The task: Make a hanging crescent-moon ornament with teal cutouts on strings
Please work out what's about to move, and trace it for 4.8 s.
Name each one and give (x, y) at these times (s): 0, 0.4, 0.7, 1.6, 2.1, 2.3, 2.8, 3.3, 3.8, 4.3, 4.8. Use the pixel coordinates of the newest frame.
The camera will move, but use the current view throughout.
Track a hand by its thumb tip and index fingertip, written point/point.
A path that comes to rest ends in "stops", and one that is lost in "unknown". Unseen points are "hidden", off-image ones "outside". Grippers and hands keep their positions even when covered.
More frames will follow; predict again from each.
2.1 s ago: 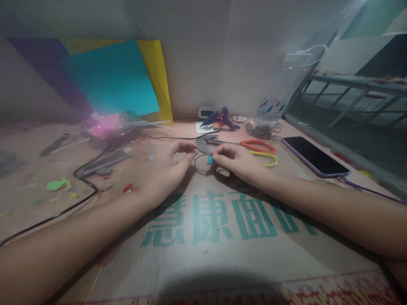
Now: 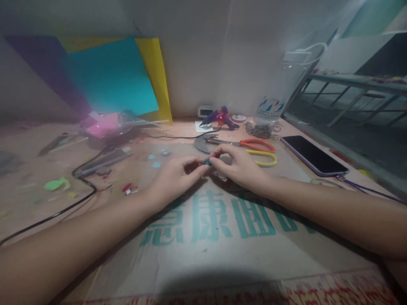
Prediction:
left hand: (208, 167)/(211, 169) (205, 165)/(204, 172) (203, 165)/(203, 170) (205, 166)/(202, 173) (205, 166)/(205, 172) (205, 165)/(203, 172) (203, 167)/(203, 172) (204, 169)/(204, 174) (205, 169)/(205, 174) (205, 168)/(205, 172) (205, 164)/(205, 168)
right hand: (211, 159)/(212, 162) (213, 155)/(208, 162) (220, 142)/(216, 150) (207, 164)/(209, 163) (206, 169)/(209, 160) (212, 160)/(212, 149) (210, 155)/(209, 154) (208, 163)/(207, 162) (207, 163)/(208, 164) (208, 160)/(210, 162) (213, 148)/(211, 158)

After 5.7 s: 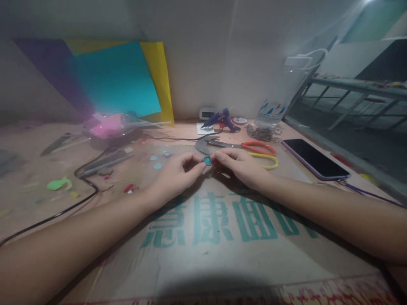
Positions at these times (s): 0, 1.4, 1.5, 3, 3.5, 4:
small teal cutout on a string: (207, 160) (207, 160) (208, 159) (199, 150) (195, 146) (183, 137)
left hand: (207, 165)/(203, 171) (209, 163)/(202, 171) (208, 163)/(203, 169) (202, 155)/(198, 162) (198, 151)/(196, 159) (187, 142)/(187, 148)
right hand: (213, 155)/(212, 163) (213, 163)/(210, 160) (214, 159)/(213, 155) (294, 72)/(290, 63) unknown

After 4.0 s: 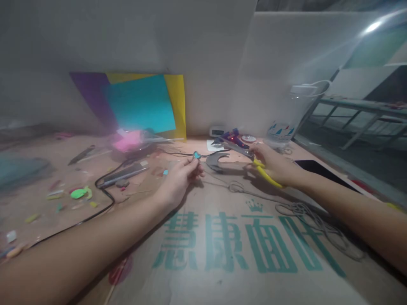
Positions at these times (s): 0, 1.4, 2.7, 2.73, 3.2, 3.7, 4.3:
small teal cutout on a string: (196, 155) (211, 160) hidden hidden (211, 166) (219, 179) (225, 191)
scissors with orange and yellow handles: hidden (256, 160) (254, 169) (254, 169) (268, 142) (264, 152) (257, 167)
left hand: (200, 159)/(199, 166) (210, 166)/(212, 176) (218, 180)/(217, 188) (218, 180)/(217, 188) (212, 171)/(209, 178) (218, 183)/(213, 191) (221, 194)/(219, 201)

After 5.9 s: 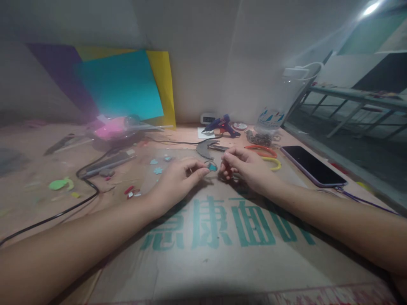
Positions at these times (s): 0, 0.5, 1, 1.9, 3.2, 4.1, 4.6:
left hand: (208, 169)/(207, 175) (207, 168)/(211, 169) (206, 174)/(206, 178) (202, 168)/(207, 167) (212, 169)/(214, 168) (192, 156)/(192, 154) (210, 171)/(208, 179)
right hand: (222, 154)/(225, 162) (215, 166)/(218, 172) (211, 172)/(216, 178) (213, 168)/(216, 174) (215, 167)/(218, 172) (220, 158)/(224, 165) (217, 161)/(217, 174)

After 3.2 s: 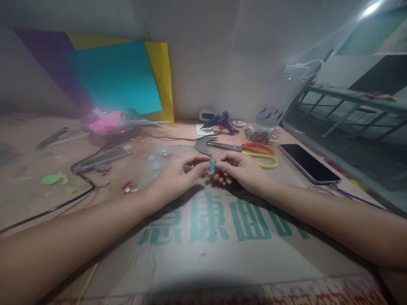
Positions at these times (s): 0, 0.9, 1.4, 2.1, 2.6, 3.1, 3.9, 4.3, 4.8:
small teal cutout on a string: (212, 167) (216, 158) (212, 167) (213, 170) (213, 172) (211, 167) (210, 169) (210, 165) (210, 168)
left hand: (210, 165)/(213, 164) (191, 152)/(191, 149) (209, 167)/(207, 175) (209, 170)/(209, 175) (208, 171)/(209, 176) (210, 170)/(205, 172) (209, 167)/(209, 160) (208, 169)/(206, 176) (209, 167)/(205, 177)
right hand: (213, 163)/(217, 168) (219, 154)/(222, 162) (216, 157)/(216, 170) (218, 155)/(219, 169) (215, 168)/(206, 166) (212, 169)/(213, 169) (213, 170)/(212, 172) (214, 167)/(210, 160) (217, 167)/(214, 168)

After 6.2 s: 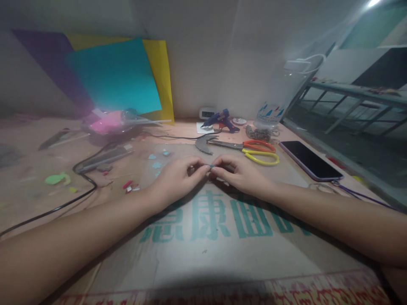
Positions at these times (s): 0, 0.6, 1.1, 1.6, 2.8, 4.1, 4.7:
small teal cutout on a string: (210, 168) (209, 164) (211, 164) (211, 164) (208, 164) (206, 156) (211, 165)
left hand: (209, 168)/(207, 174) (208, 167)/(205, 173) (209, 167)/(206, 171) (210, 167)/(209, 171) (203, 165)/(202, 166) (204, 158)/(202, 160) (209, 166)/(206, 170)
right hand: (212, 169)/(212, 174) (219, 155)/(218, 156) (218, 162)/(215, 152) (217, 163)/(216, 166) (205, 175)/(204, 180) (229, 143)/(228, 145) (220, 177)/(213, 173)

